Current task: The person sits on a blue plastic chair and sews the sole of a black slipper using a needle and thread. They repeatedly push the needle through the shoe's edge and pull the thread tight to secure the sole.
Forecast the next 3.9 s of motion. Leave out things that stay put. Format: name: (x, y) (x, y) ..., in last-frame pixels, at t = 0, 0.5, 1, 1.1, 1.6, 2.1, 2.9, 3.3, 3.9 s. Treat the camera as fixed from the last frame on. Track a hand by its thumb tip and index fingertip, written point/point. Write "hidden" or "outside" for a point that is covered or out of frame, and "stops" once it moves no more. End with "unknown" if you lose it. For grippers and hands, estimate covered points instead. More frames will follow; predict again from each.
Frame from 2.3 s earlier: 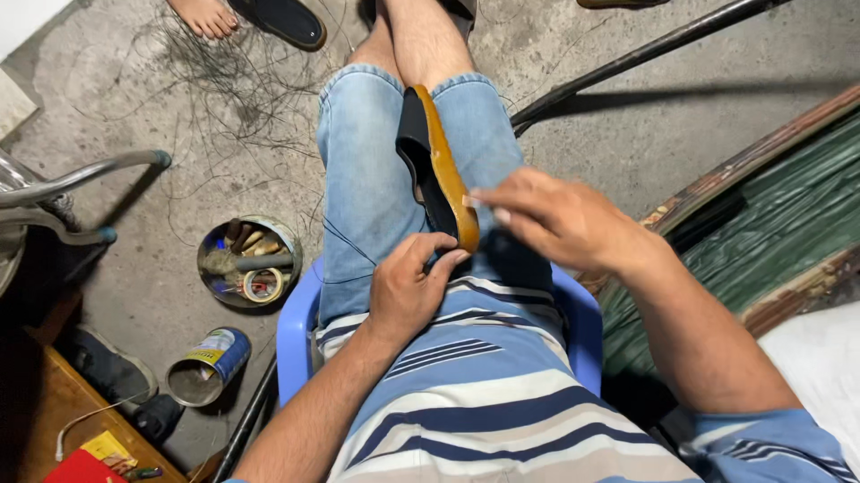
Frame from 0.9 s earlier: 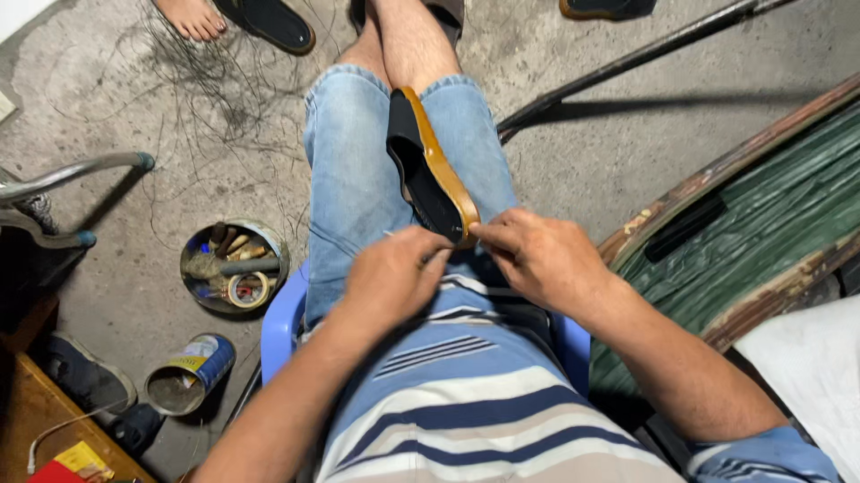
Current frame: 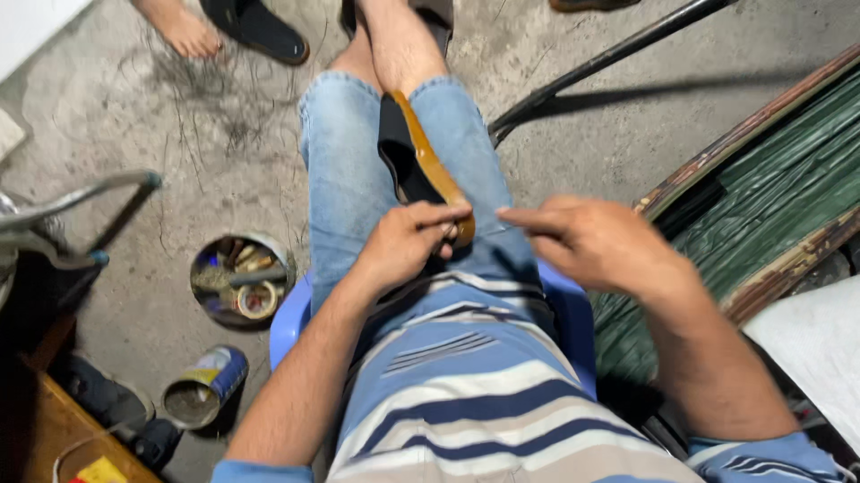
black slipper with tan sole: (422, 169) (420, 173) (420, 171) (420, 175) (413, 175) (416, 174) (414, 180) (405, 168) (408, 174)
wooden-handled sewing awl: (529, 221) (559, 199) (509, 221) (497, 237) (479, 234) (830, 109) (506, 224) (480, 224) (480, 231)
black sewing thread: (489, 231) (495, 234) (474, 230) (466, 241) (441, 241) (481, 221) (467, 235) hidden hidden
left hand: (445, 232)/(469, 209) (453, 255)/(454, 211) (450, 253)/(451, 208) (446, 253)/(449, 206) (420, 266)/(420, 209) (401, 230)/(408, 230) (428, 260)/(427, 227) (449, 263)/(451, 234) (442, 258)/(435, 233)
right hand: (527, 243)/(504, 215) (523, 190)/(519, 193) (481, 222)/(480, 230) (478, 232)/(480, 245) (458, 235)/(452, 248) outside (472, 227)/(463, 220) (457, 238)/(462, 229) (481, 239)/(452, 231)

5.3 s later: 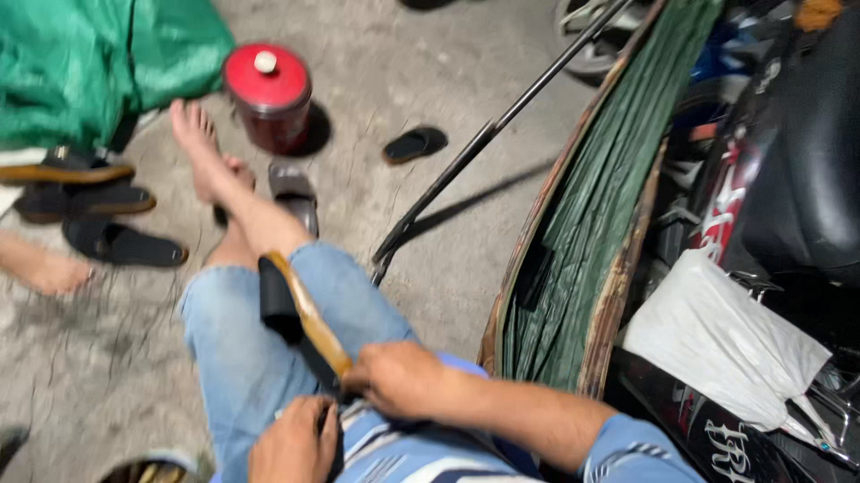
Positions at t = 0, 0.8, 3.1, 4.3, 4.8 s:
black slipper with tan sole: (304, 319) (278, 343) (265, 348) stops
wooden-handled sewing awl: hidden (356, 389) hidden (343, 375) (346, 384)
black sewing thread: hidden hidden (297, 420) (210, 359) (210, 453)
left hand: (337, 411)/(329, 405) (321, 413)/(333, 382) (287, 443)/(299, 431) outside (324, 410)/(315, 407)
right hand: (359, 388)/(347, 386) (356, 402)/(338, 393) (366, 354)/(348, 336) (346, 382)/(312, 380) (350, 390)/(324, 393)

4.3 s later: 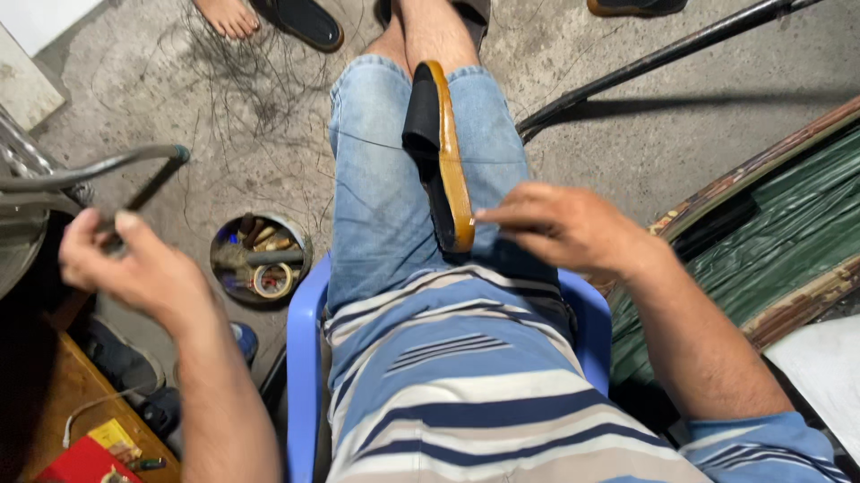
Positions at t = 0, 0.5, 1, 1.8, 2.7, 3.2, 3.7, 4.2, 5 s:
wooden-handled sewing awl: (508, 223) (496, 232) (493, 233) (506, 245) (525, 238) (514, 241) (503, 243) (512, 235) (502, 235)
black sewing thread: (376, 142) (352, 232) (352, 239) (362, 234) (491, 244) (504, 212) (477, 249) (478, 239) (389, 238)
left hand: (149, 211)/(129, 200) (461, 245)/(454, 238) (463, 241)/(461, 239) (468, 246)/(474, 230) (454, 263)/(463, 212) (436, 241)/(442, 225) (435, 262)/(443, 258) (457, 263)/(449, 229) (224, 235)/(204, 202)
right hand: (508, 230)/(475, 212) (497, 240)/(470, 230) (488, 241)/(472, 230) (490, 249)/(480, 238) (495, 251)/(492, 247) (555, 187)/(551, 189) (498, 245)/(491, 219) (485, 241)/(481, 238) (506, 250)/(475, 236)

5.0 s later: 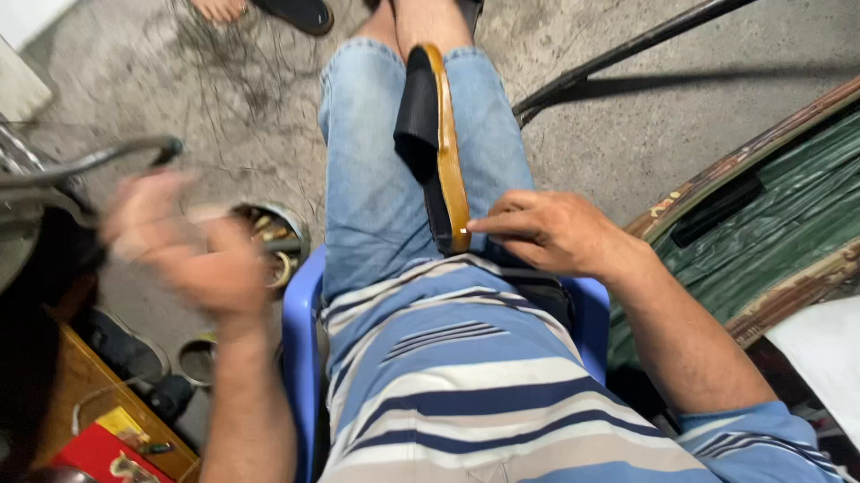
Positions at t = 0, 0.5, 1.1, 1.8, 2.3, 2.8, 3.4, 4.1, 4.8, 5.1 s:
wooden-handled sewing awl: (497, 232) (494, 238) (492, 236) (496, 248) (523, 236) (512, 243) (823, 148) (512, 238) (507, 234) (497, 242)
black sewing thread: (382, 236) (350, 245) (350, 246) (353, 246) (484, 242) (466, 252) (503, 232) (477, 248) (373, 252) (437, 248)
left hand: (214, 234)/(191, 202) (459, 250)/(461, 247) (463, 246)/(464, 242) (453, 259)/(468, 231) (448, 252)/(468, 222) (436, 267)/(447, 221) (435, 255)/(439, 251) (449, 270)/(453, 232) (220, 212)/(216, 210) (419, 252)/(428, 231)
right hand: (501, 247)/(470, 233) (496, 250)/(474, 239) (485, 248)/(474, 237) (484, 256)/(469, 244) (497, 248)/(490, 235) (484, 251)/(473, 258) (846, 103)/(835, 94) (480, 243)/(477, 240) (507, 242)/(475, 225) (499, 249)/(470, 239)

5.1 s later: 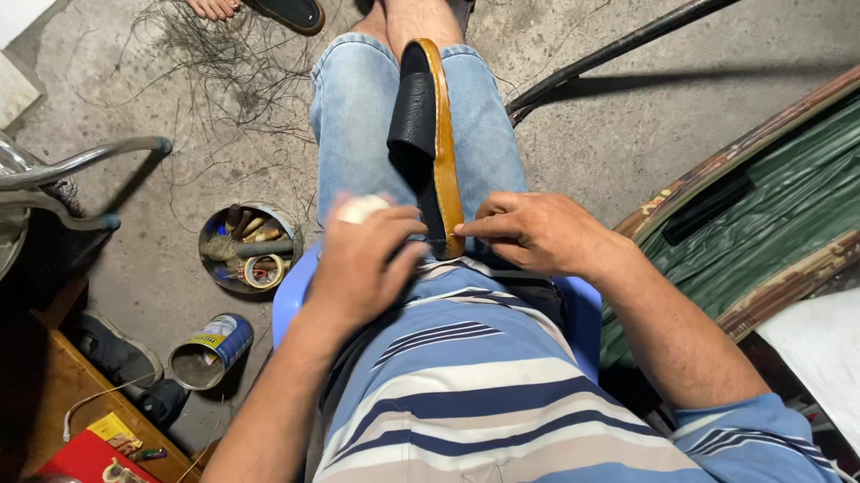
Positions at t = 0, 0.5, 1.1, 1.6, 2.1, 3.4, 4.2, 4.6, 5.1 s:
wooden-handled sewing awl: (486, 235) (486, 233) (485, 229) (490, 231) (541, 217) (755, 98) (496, 220) (495, 209) (485, 223)
black sewing thread: (425, 241) (338, 252) (338, 249) (340, 233) (494, 219) (498, 219) (468, 229) (418, 209) (344, 179)
left hand: (407, 246)/(415, 224) (454, 246)/(452, 240) (456, 242)/(456, 239) (454, 236)/(464, 226) (444, 223)/(464, 210) (411, 235)/(419, 219) (435, 251)/(441, 227) (432, 247)/(440, 239) (434, 241)/(431, 217)
right hand: (488, 242)/(459, 232) (489, 245)/(465, 236) (479, 238)/(465, 228) (477, 238)/(460, 228) (543, 238)/(505, 217) (772, 43)/(771, 45) (475, 228)/(470, 224) (478, 221)/(467, 209) (487, 231)/(463, 224)

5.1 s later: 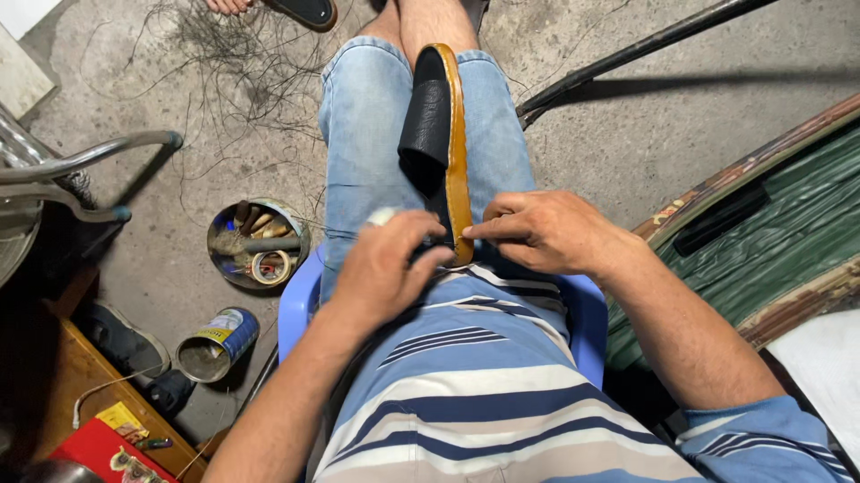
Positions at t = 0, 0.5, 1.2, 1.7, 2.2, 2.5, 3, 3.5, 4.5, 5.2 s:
black slipper with tan sole: (437, 152) (438, 147) (438, 151) (440, 148) (437, 152) (439, 151) (438, 151) (438, 151) (444, 156) (450, 163)
wooden-handled sewing awl: (493, 237) (491, 240) (488, 240) (490, 240) (521, 232) (511, 232) (482, 221) (599, 180) (516, 257) (505, 258)
black sewing thread: (353, 190) (358, 223) (322, 243) (444, 239) (478, 231) (479, 241) (437, 238) (503, 204) hidden hidden
left hand: (442, 254)/(439, 231) (465, 250)/(466, 244) (420, 269)/(419, 263) (442, 244)/(446, 224) (444, 239)/(470, 214) (453, 256)/(467, 217) (422, 242)/(425, 214) (422, 258)/(431, 252) (465, 291)/(473, 240) (461, 279)/(458, 263)
right hand: (495, 246)/(471, 238) (497, 251)/(475, 244) (484, 248)/(466, 239) (478, 249)/(464, 235) (500, 241)/(488, 225) (485, 231)/(490, 242) (460, 227)/(453, 221) (584, 179)/(584, 148) (488, 272)/(493, 268) (507, 264)/(480, 257)

